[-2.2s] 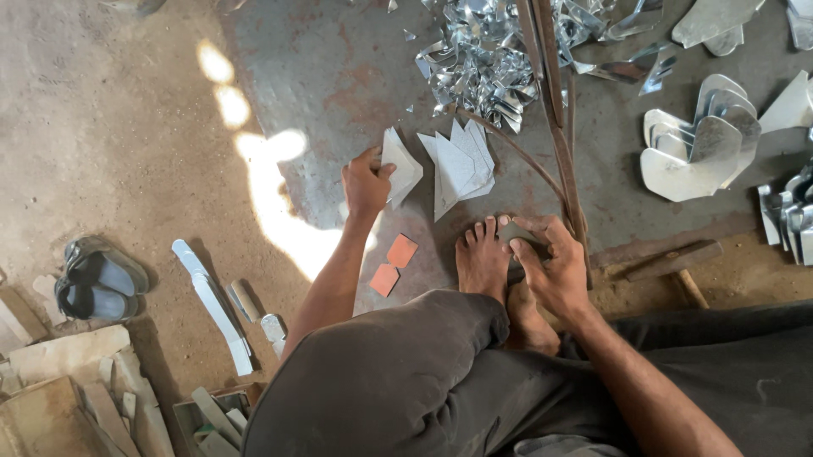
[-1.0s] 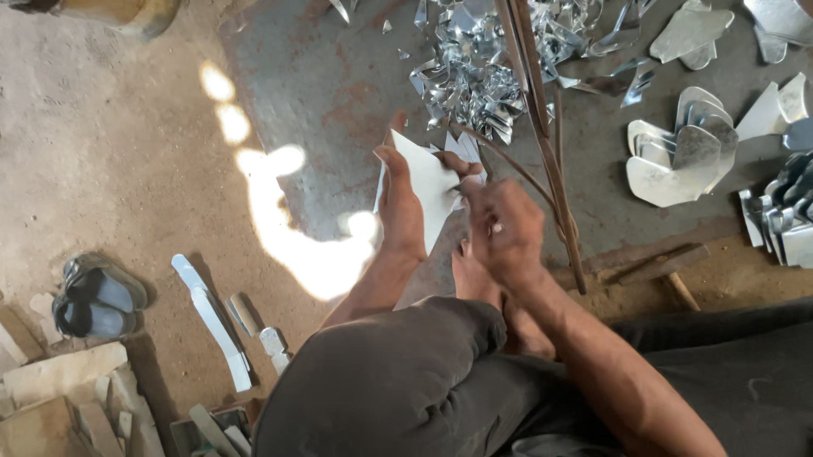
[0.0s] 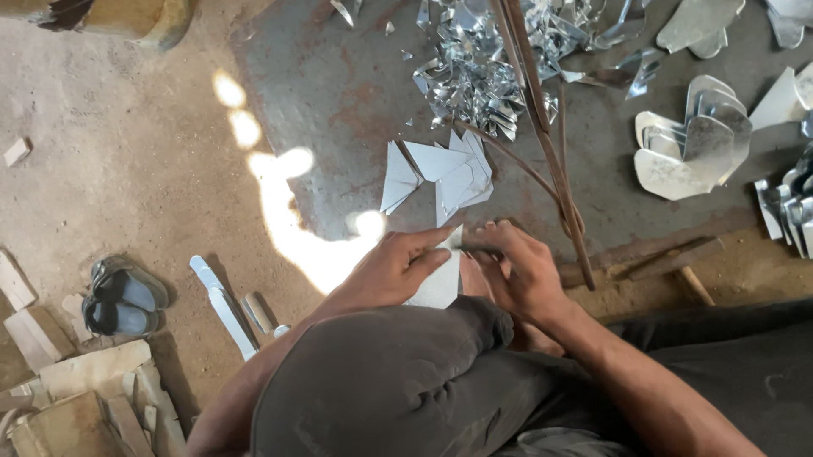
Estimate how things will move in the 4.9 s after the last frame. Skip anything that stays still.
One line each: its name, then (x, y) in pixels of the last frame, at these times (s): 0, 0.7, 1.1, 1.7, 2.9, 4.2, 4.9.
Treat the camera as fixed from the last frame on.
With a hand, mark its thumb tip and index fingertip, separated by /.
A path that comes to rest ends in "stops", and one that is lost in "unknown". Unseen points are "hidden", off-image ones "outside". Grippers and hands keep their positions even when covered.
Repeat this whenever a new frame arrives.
small dark abrasive piece: (476, 244) (478, 292) (472, 287) (554, 276) (524, 228) (511, 228) (497, 218)
triangular sheet metal piece: (436, 279) (438, 269) (437, 281) (457, 196) (450, 168) stops
triangular sheet metal piece: (398, 179) (398, 179) (398, 179) (398, 179) (485, 238) (478, 229) (445, 213)
left hand: (440, 259)/(446, 234) (437, 243)/(445, 216) (450, 254)/(461, 229) (455, 176)/(456, 160) (445, 242)/(476, 230) (459, 226)/(463, 202) (432, 193)/(457, 184)
right hand: (483, 252)/(478, 235) (492, 288)/(491, 291) (482, 273)/(469, 267) (560, 285)/(566, 267) (527, 238)/(524, 228) (510, 237)/(507, 227) (496, 227)/(498, 208)

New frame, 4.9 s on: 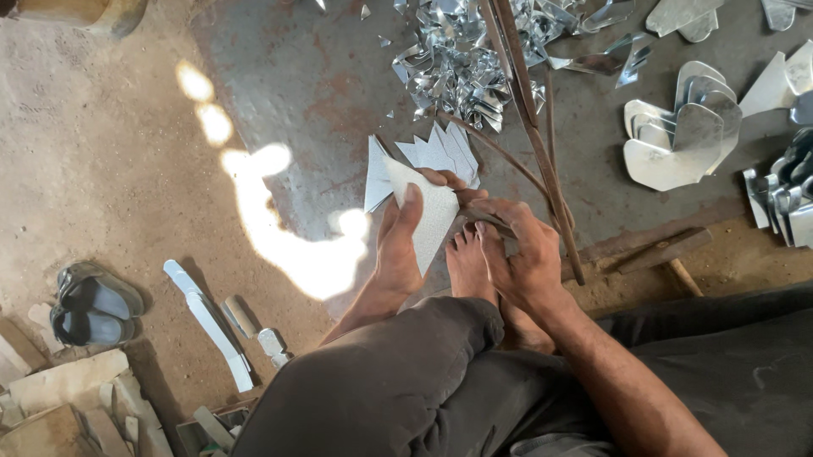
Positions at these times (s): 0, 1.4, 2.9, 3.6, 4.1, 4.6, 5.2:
small dark abrasive piece: (484, 216) (518, 253) hidden (541, 283) (528, 258) (452, 265) hidden
triangular sheet metal piece: (429, 212) (420, 220) (430, 287) (427, 162) stops
triangular sheet metal piece: (376, 175) (376, 175) (376, 175) (384, 167) (390, 189) (394, 208) (409, 208)
left hand: (415, 192)/(442, 181) (432, 202)/(426, 176) (433, 272)/(443, 271) (392, 186)/(362, 154) (394, 181)/(388, 154) (382, 187)/(393, 136) (361, 182)/(380, 140)
right hand: (483, 225)/(484, 205) (516, 269)/(526, 242) (470, 288)/(473, 287) (541, 293)/(544, 276) (524, 268)/(528, 241) (469, 258)/(474, 276) (468, 246)/(474, 257)

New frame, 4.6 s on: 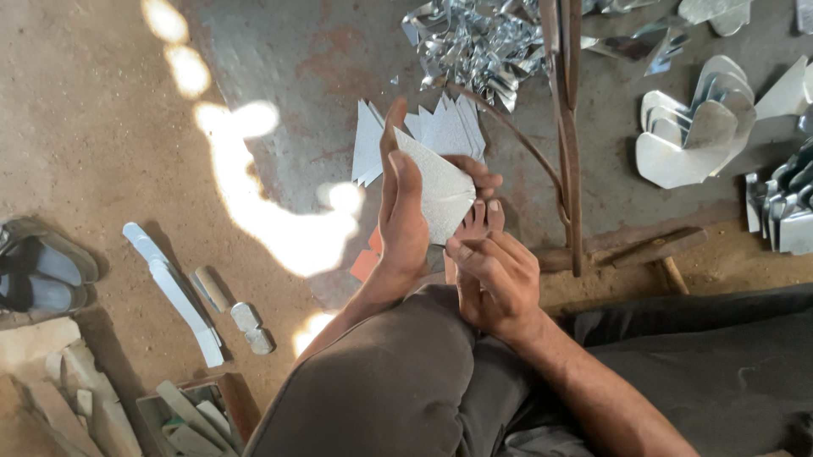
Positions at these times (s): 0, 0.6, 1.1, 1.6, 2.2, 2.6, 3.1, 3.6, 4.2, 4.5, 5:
small dark abrasive piece: (460, 251) hidden hidden (519, 256) (454, 234) (456, 293) (504, 267) (534, 255) (490, 190) (480, 202) (479, 194)
triangular sheet metal piece: (440, 190) (461, 192) (467, 177) (439, 242) (456, 279) (463, 271) (461, 164) (456, 143) stops
triangular sheet metal piece: (367, 145) (367, 145) (367, 145) (367, 145) (367, 145) (367, 145) (367, 145) (382, 153) (461, 202) (461, 213) (460, 205)
left hand: (397, 161)/(407, 104) (374, 154)/(390, 107) (379, 161)/(410, 128) (445, 223)/(440, 174) (418, 246)/(432, 222) (434, 221)/(451, 205) (422, 153)/(404, 121) (389, 148)/(384, 135) (387, 149)/(413, 104) (387, 139)/(407, 98) (402, 159)/(452, 156)
right hand: (478, 245)/(484, 265) (479, 232)/(485, 245) (483, 221)/(487, 230) (517, 270)/(532, 246) (464, 271)/(453, 239) (470, 291)/(455, 259) (508, 276)/(508, 266) (527, 261)/(535, 240) (490, 217)/(490, 213) (483, 222)/(479, 210) (490, 206)/(486, 191)

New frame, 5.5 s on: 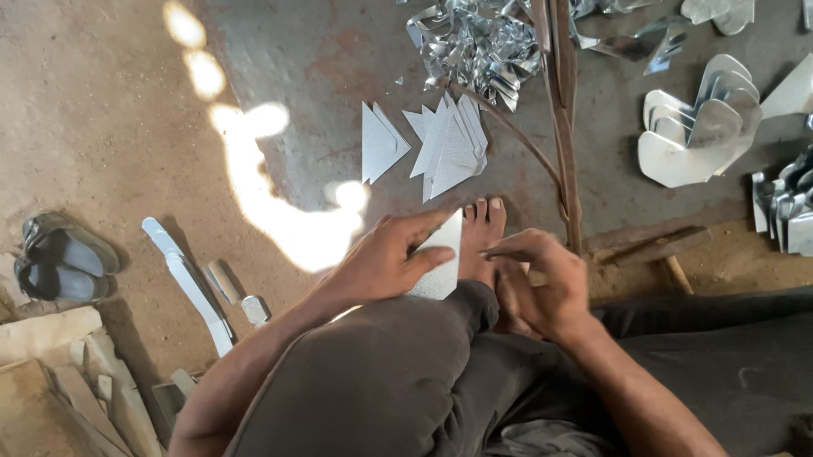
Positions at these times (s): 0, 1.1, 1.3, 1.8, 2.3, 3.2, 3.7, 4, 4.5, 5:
small dark abrasive piece: (500, 254) (503, 268) (503, 271) (553, 265) (488, 201) (451, 231) (511, 243) hidden hidden hidden
triangular sheet metal piece: (440, 260) (439, 267) (444, 198) (447, 152) stops
triangular sheet metal piece: (376, 143) (376, 143) (376, 143) (386, 137) (444, 183) (440, 167) (429, 260) (430, 267) (436, 270) (436, 246)
left hand: (446, 250)/(452, 206) (441, 247)/(451, 233) (432, 173)/(442, 155) (381, 146)/(360, 125) (418, 143)/(448, 110) (382, 121)/(406, 87) (466, 229)/(469, 217) (439, 236)/(446, 223) (439, 241)/(449, 225) (435, 213)/(443, 210)
right hand: (506, 251)/(506, 240) (484, 297)/(470, 282) (504, 276)/(509, 270) (546, 267)/(550, 256) (483, 208)/(491, 193) (464, 233)/(455, 219) (511, 250)/(520, 235) (474, 253)/(470, 244) (479, 265)/(475, 258) (477, 294)/(465, 283)

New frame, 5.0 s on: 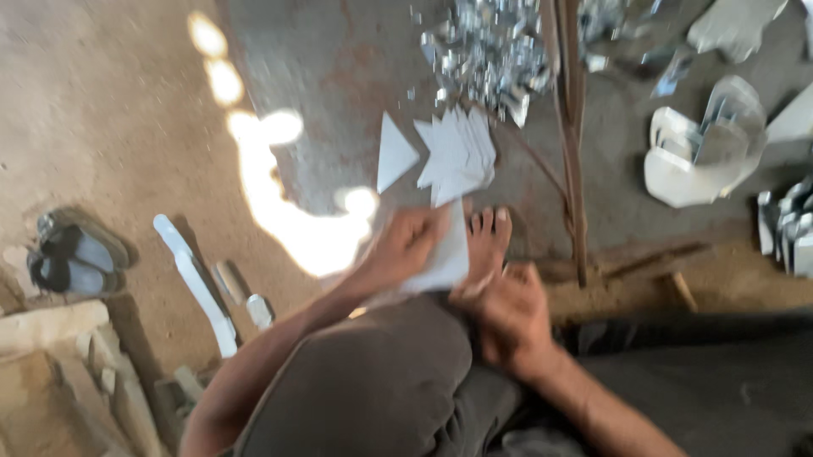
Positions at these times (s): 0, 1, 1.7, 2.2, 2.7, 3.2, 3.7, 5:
small dark abrasive piece: hidden (499, 217) (493, 198) (489, 186) (456, 253) (482, 236) hidden (536, 262)
triangular sheet metal piece: (443, 256) (459, 142) (459, 142) (459, 142) (459, 142) (459, 142) (459, 142) hidden
triangular sheet metal piece: (395, 152) (438, 194) (445, 198) (450, 204) (444, 197) (447, 283) (448, 278) (465, 147)
triangular sheet metal piece: hidden (397, 153) (397, 153) (397, 153) (397, 153) (397, 153) (397, 153) (388, 139)
left hand: (443, 224)/(451, 222) (431, 173)/(453, 128) (482, 204)/(490, 193) (508, 198)/(492, 169) (399, 149)/(429, 131) (446, 250)/(456, 236) (443, 258)/(458, 235) (405, 157)/(368, 136)
right hand: (482, 306)/(471, 294) (494, 224)/(499, 207) (487, 219)/(481, 210) (492, 252)/(486, 253) (468, 261)/(460, 252) (486, 252)/(477, 242) (479, 286)/(467, 269) (529, 269)/(532, 251)

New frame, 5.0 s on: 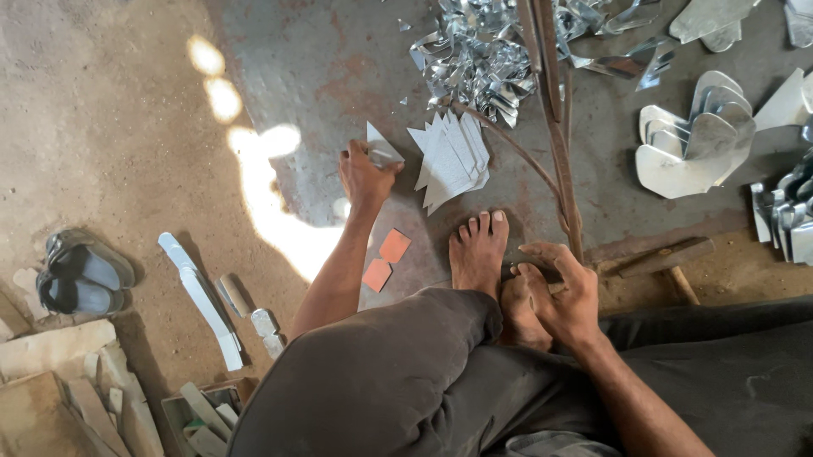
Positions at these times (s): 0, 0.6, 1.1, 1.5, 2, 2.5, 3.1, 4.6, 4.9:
small dark abrasive piece: (533, 260) (487, 195) (540, 194) (489, 183) hidden hidden (445, 251) (462, 298) (531, 270)
triangular sheet metal piece: (382, 146) (439, 193) (437, 204) (449, 193) (446, 196) (445, 180) (436, 190) (431, 273) (438, 192)
left hand: (400, 162)/(363, 144) (412, 155)/(443, 133) (493, 247)/(494, 217) (410, 150)/(418, 110) (488, 202)/(470, 175) (431, 172)/(463, 151) (389, 159)/(424, 137) (437, 249)/(442, 245) (431, 162)/(420, 140)
right hand: (526, 267)/(529, 249) (485, 213)/(483, 197) (519, 197)/(524, 178) (494, 194)/(494, 202) (469, 253)/(469, 265) (496, 202)/(495, 217) (468, 250)/(466, 250) (475, 311)/(458, 291) (537, 280)/(533, 265)

